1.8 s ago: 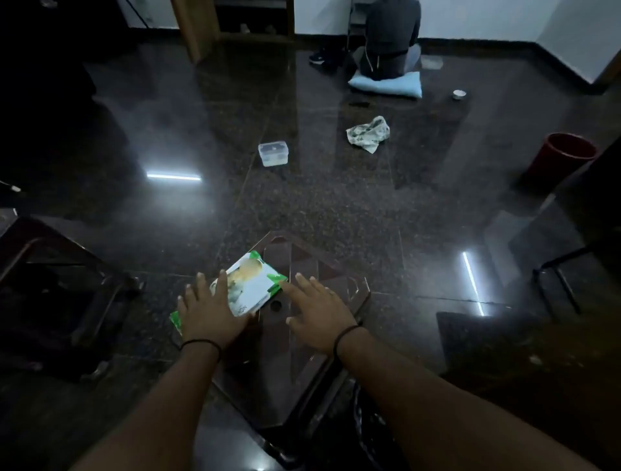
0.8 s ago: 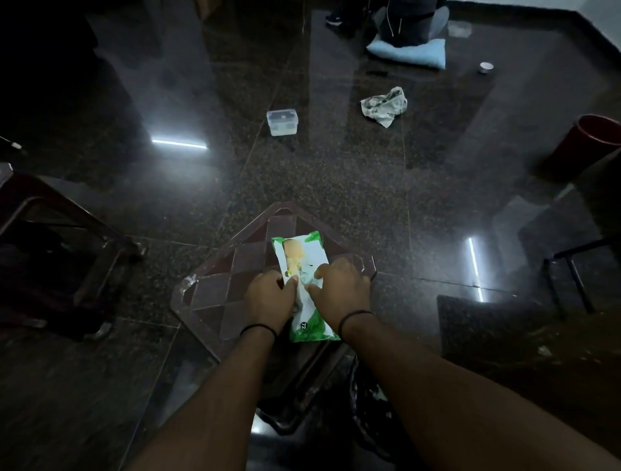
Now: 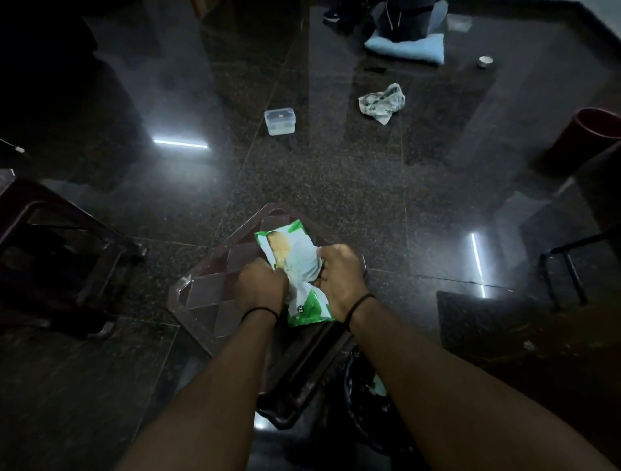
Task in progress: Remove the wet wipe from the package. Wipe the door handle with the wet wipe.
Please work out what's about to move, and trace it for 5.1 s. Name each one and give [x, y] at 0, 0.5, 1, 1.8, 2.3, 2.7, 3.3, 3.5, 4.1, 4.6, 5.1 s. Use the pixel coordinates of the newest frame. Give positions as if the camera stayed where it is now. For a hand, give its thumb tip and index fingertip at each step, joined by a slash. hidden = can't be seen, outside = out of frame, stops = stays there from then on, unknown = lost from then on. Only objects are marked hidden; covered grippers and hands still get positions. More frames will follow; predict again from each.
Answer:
green and white wet wipe package: [294, 275] [290, 288] [286, 280] [286, 280] hidden hidden hidden hidden hidden hidden hidden
white wet wipe: [307, 262] [304, 261] [358, 249] outside hidden hidden hidden hidden hidden hidden hidden
left hand: [278, 268]/[270, 275] [263, 256]/[255, 253] [344, 233]/[358, 253] outside unknown
right hand: [316, 253]/[316, 254] [326, 241]/[323, 236] [365, 210]/[366, 216] unknown

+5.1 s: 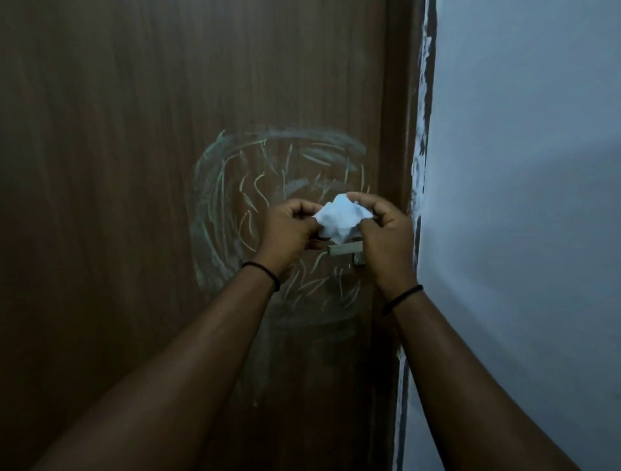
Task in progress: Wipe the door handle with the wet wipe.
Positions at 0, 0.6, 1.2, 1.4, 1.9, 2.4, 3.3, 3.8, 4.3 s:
white wet wipe: [341, 218] [363, 242] [360, 245] [328, 249] [341, 249] [355, 242] [356, 245] [370, 247] [372, 256]
left hand: [326, 218]/[326, 217] [321, 251]/[322, 247] [313, 252]/[322, 246] [312, 250]/[323, 248] [319, 244]/[328, 242] [332, 246]/[333, 242] [325, 243]/[331, 247] [329, 246]/[332, 241] [331, 247]/[332, 240]
right hand: [357, 210]/[352, 195] [372, 242]/[378, 229] [373, 241]/[372, 234] [334, 256]/[333, 243] [354, 244]/[350, 240] [361, 239]/[360, 235] [370, 250]/[367, 239] [370, 247]/[375, 242] [363, 255]/[367, 248]

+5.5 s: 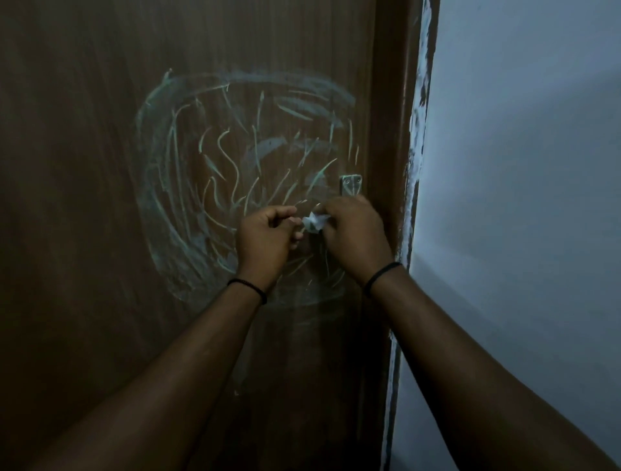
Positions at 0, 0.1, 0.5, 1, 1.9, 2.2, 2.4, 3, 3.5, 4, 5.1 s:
white wet wipe: [315, 222] [322, 215] [322, 219] [311, 219] [355, 206] [347, 244] [333, 245] [336, 249] [347, 247] [345, 239] [349, 209]
left hand: [292, 219]/[297, 211] [296, 221]/[300, 212] [294, 226]/[300, 218] [292, 219]/[299, 203] [313, 219]/[317, 212] [313, 221]/[315, 209] [312, 222]/[313, 209] stops
right hand: [326, 218]/[316, 210] [324, 216]/[321, 200] [336, 217]/[330, 208] [316, 215]/[309, 207] [360, 198]/[358, 196] [367, 234]/[366, 230] [354, 230]/[352, 228] [357, 238]/[354, 229] [364, 234]/[357, 231] [360, 242]/[355, 237] [362, 203]/[359, 200]

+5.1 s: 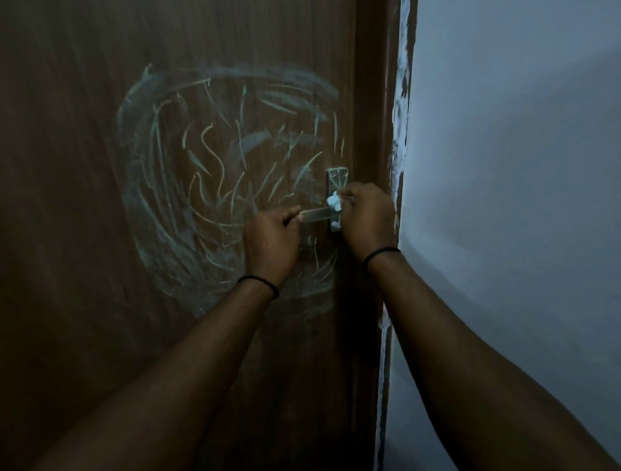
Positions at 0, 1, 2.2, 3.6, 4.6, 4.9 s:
white wet wipe: [335, 202] [310, 215] [313, 223] [338, 190] [326, 172] [325, 174]
left hand: [295, 213]/[296, 203] [293, 217]/[304, 204] [280, 217]/[283, 211] [233, 184]/[207, 137] [316, 228]/[311, 204] [304, 228]/[309, 205]
right hand: [347, 196]/[344, 192] [318, 206]/[317, 204] [320, 224]/[321, 210] [350, 187]/[346, 185] [324, 166]/[327, 166] [325, 165]/[331, 166]

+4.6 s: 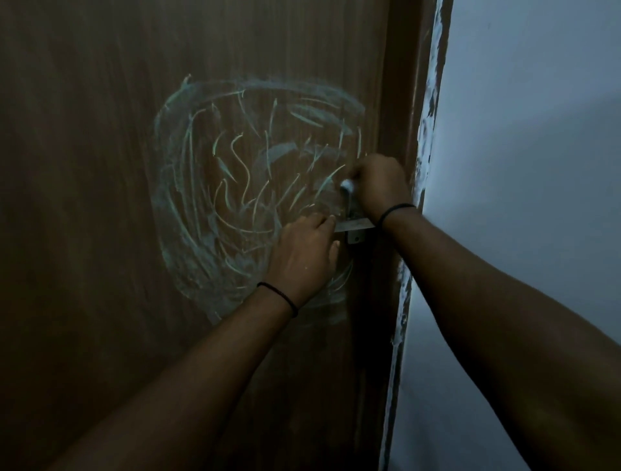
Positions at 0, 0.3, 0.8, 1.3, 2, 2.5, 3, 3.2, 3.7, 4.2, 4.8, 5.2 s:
white wet wipe: [347, 185] [346, 187] [350, 184] [361, 204] [359, 199] [362, 253] [360, 244] [353, 240] [337, 248] [345, 255] [344, 255] [380, 225]
left hand: [336, 240]/[332, 216] [324, 239]/[330, 216] [323, 244]/[329, 217] [318, 241]/[330, 215] [318, 246]/[328, 215] [317, 245]/[328, 214] [315, 245]/[327, 213] [314, 245]/[328, 215] [321, 246]/[328, 216] [316, 245]/[328, 213] [314, 244]/[330, 213] [313, 229]/[323, 215]
right hand: [346, 180]/[349, 179] [347, 179]/[353, 180] [350, 176]/[353, 179] [376, 193]/[373, 194] [372, 194]/[371, 193] [378, 242]/[377, 237] [367, 242]/[363, 235] [370, 231]/[368, 224] [335, 245]/[335, 244] [349, 251]/[350, 248] [355, 248]/[353, 253] [385, 223]/[389, 213]

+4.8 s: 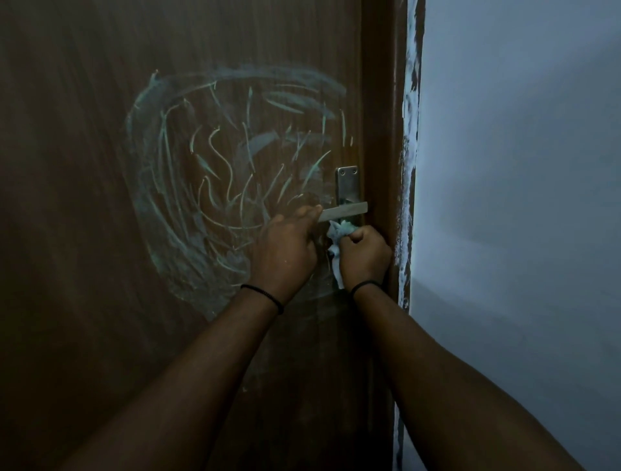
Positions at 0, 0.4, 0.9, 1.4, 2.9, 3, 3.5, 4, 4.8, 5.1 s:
white wet wipe: [338, 243] [372, 209] [326, 204] [322, 204] [344, 163] [337, 166] [329, 177] [357, 189] [324, 202] [335, 249]
left hand: [305, 234]/[318, 201] [302, 219]/[312, 203] [294, 221]/[308, 213] [301, 219]/[320, 210] [306, 212]/[308, 209] [308, 212]/[308, 208] [309, 211]/[313, 208] [309, 213]/[314, 211] [310, 212]/[315, 208] [300, 220]/[302, 214]
right hand: [349, 235]/[347, 241] [376, 206]/[380, 196] [332, 204]/[321, 202] [329, 202]/[322, 197] [351, 158]/[350, 157] [341, 165]/[337, 160] [336, 175]/[330, 171] [363, 195]/[359, 193] [335, 220]/[337, 213] [355, 241]/[353, 229]

